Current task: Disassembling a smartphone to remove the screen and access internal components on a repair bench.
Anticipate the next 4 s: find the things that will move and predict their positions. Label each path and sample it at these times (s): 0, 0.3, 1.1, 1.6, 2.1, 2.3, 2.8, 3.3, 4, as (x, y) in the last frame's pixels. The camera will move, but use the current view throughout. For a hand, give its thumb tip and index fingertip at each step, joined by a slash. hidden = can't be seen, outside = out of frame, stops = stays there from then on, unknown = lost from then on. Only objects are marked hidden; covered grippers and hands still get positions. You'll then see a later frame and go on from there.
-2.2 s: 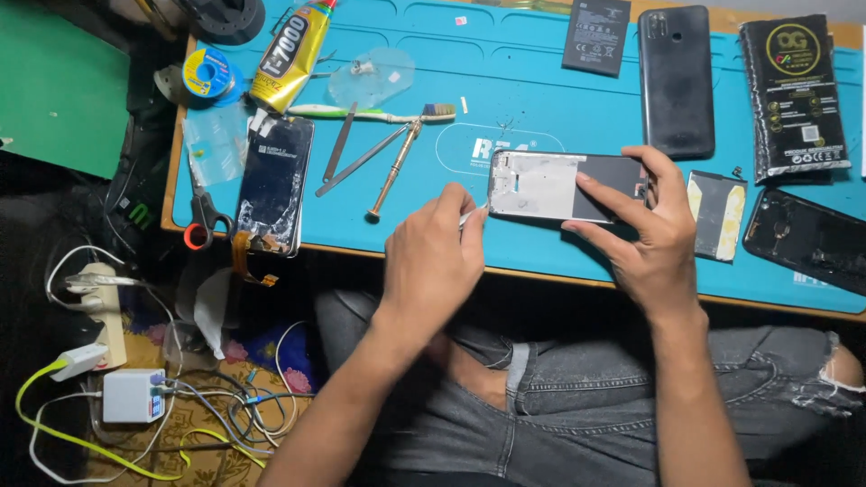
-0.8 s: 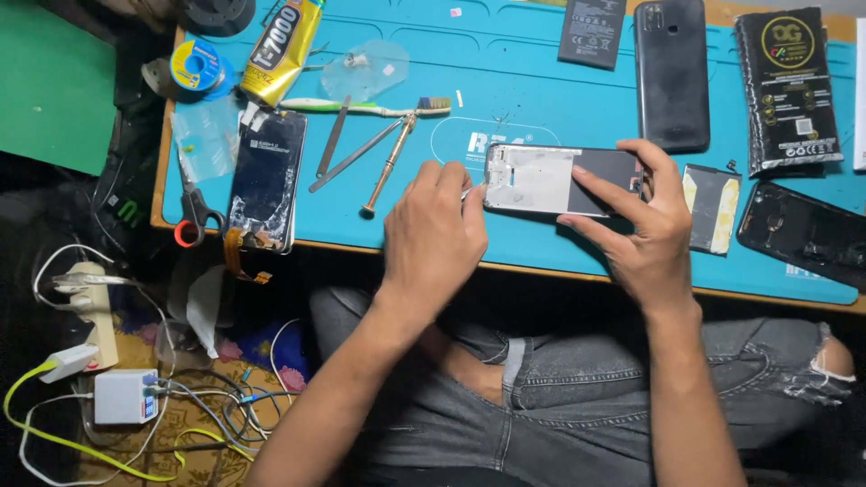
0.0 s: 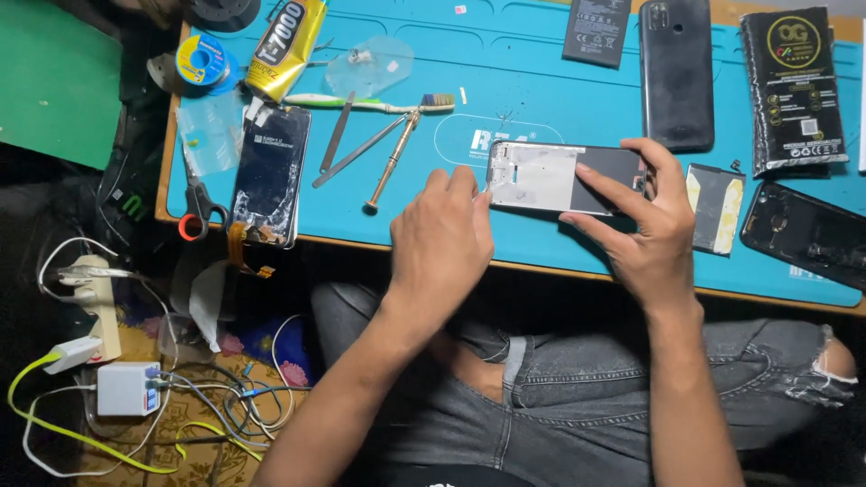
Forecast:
thin silver pry tool: (475, 198) (481, 197) hidden hidden hidden (470, 214) (471, 197) (470, 200) (468, 206)
left hand: (487, 199)/(468, 199) (489, 202)/(471, 206) (491, 176)/(476, 181) (491, 170)/(475, 175) (491, 171)/(474, 177) (485, 201)/(468, 209) (486, 186)/(470, 191) (492, 155)/(472, 157) (483, 197)/(464, 204)

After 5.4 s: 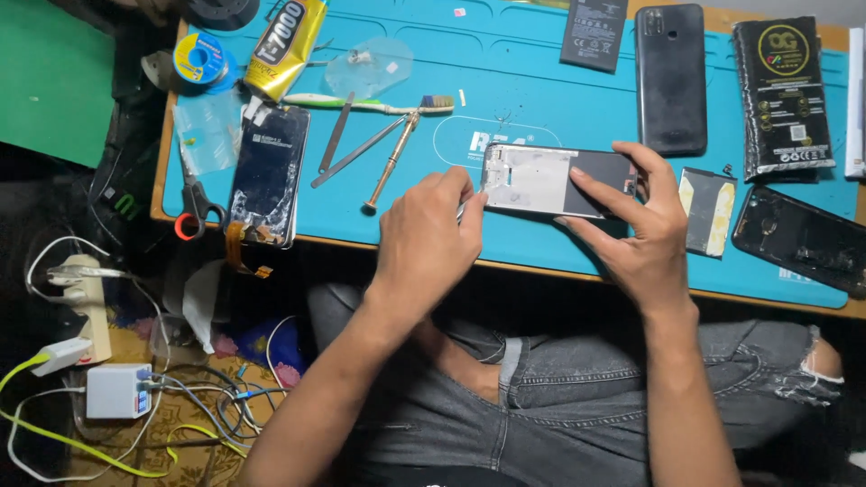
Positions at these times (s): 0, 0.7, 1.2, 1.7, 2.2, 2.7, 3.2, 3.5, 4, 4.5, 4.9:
thin silver pry tool: (461, 210) (465, 194) (461, 194) (459, 194) (462, 197) (461, 209) (465, 176) (474, 162) (466, 190) (463, 195) (463, 181)
left hand: (480, 197)/(461, 207) (481, 186)/(466, 190) (481, 183)/(466, 189) (481, 184)/(463, 192) (482, 188)/(463, 194) (480, 199)/(459, 209) (484, 169)/(464, 173) (488, 159)/(470, 163) (482, 183)/(464, 188) (483, 188)/(462, 190) (484, 174)/(465, 175)

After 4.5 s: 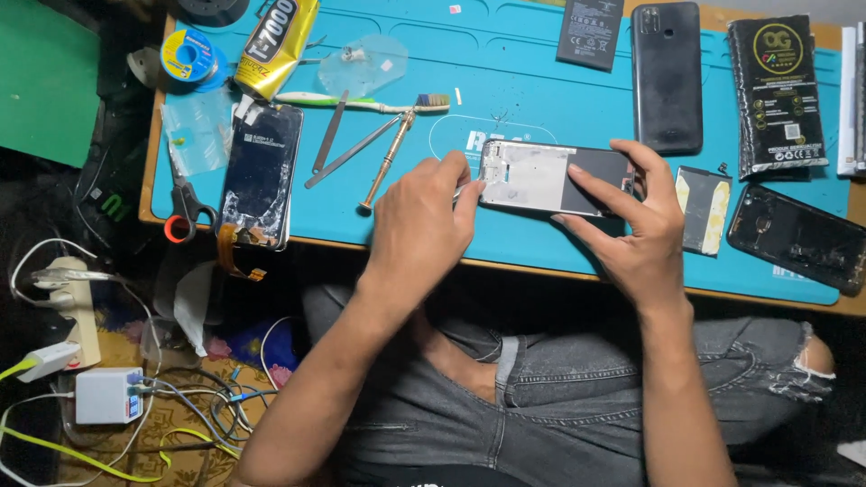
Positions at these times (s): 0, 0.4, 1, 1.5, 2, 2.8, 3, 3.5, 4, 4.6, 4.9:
thin silver pry tool: (459, 193) (459, 179) (453, 203) (457, 183) (458, 183) (459, 183) (460, 168) (466, 157) (460, 181) stops
left hand: (479, 185)/(457, 187) (480, 172)/(460, 172) (477, 194)/(456, 201) (480, 174)/(459, 180) (482, 174)/(461, 179) (478, 175)/(460, 180) (484, 156)/(463, 163) (488, 147)/(468, 156) (481, 171)/(462, 176) stops

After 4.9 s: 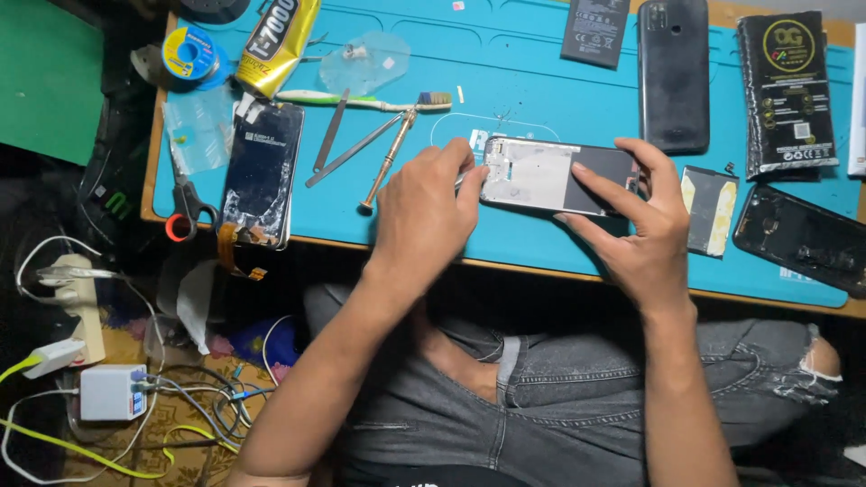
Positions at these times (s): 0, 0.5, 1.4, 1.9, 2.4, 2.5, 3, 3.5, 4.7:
thin silver pry tool: (460, 179) (465, 156) (474, 180) (459, 162) (453, 191) (454, 183) (453, 207) (448, 225) (447, 225)
left hand: (482, 171)/(461, 176) (488, 145)/(466, 153) (492, 177)/(474, 175) (482, 152)/(456, 162) (476, 182)/(450, 191) (476, 175)/(453, 181) (474, 197)/(450, 207) (471, 215)/(447, 225) (471, 215)/(446, 228)

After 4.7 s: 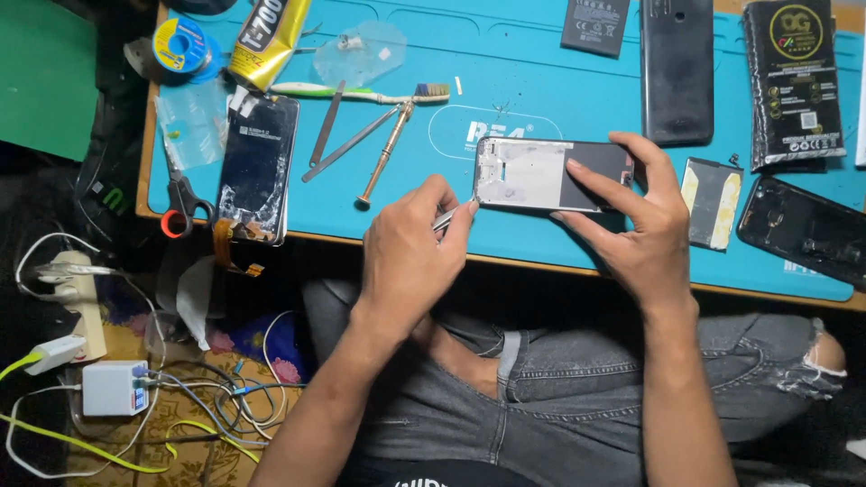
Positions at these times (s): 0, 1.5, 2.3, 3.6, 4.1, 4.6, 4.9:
thin silver pry tool: (447, 218) (449, 203) (456, 171) (454, 163) (459, 155) stops
left hand: (471, 207)/(446, 221) (470, 193)/(444, 202) (476, 159)/(452, 169) (474, 153)/(448, 164) (480, 143)/(456, 152) stops

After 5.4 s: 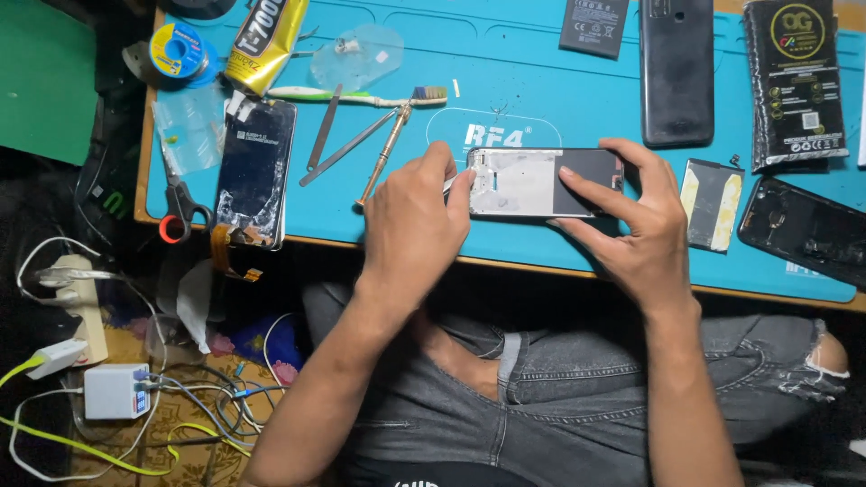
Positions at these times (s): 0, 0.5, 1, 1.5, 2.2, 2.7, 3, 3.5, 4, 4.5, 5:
opened phone frame with silver and black panel: (545, 183) (546, 184) (546, 182) (545, 182) (547, 182) (548, 181) (564, 166) stops
thin silver pry tool: (451, 184) (448, 193) (449, 191) (447, 211) (446, 223) (456, 163) (474, 140) (476, 144) (478, 148) (477, 159) (477, 159)
left hand: (469, 176)/(444, 183) (467, 184)/(442, 193) (469, 182)/(443, 190) (467, 201)/(443, 211) (467, 214)/(441, 223) (472, 159)/(449, 164) (488, 135)/(466, 138) (485, 141)/(489, 133) (484, 148)/(469, 151) (487, 155)/(468, 158) (488, 154)/(469, 157)
right hand: (556, 214)/(567, 172) (557, 214)/(568, 173) (556, 214)/(569, 171) (555, 216)/(569, 171) (557, 215)/(569, 170) (557, 213)/(570, 170) (566, 201)/(581, 160) stops

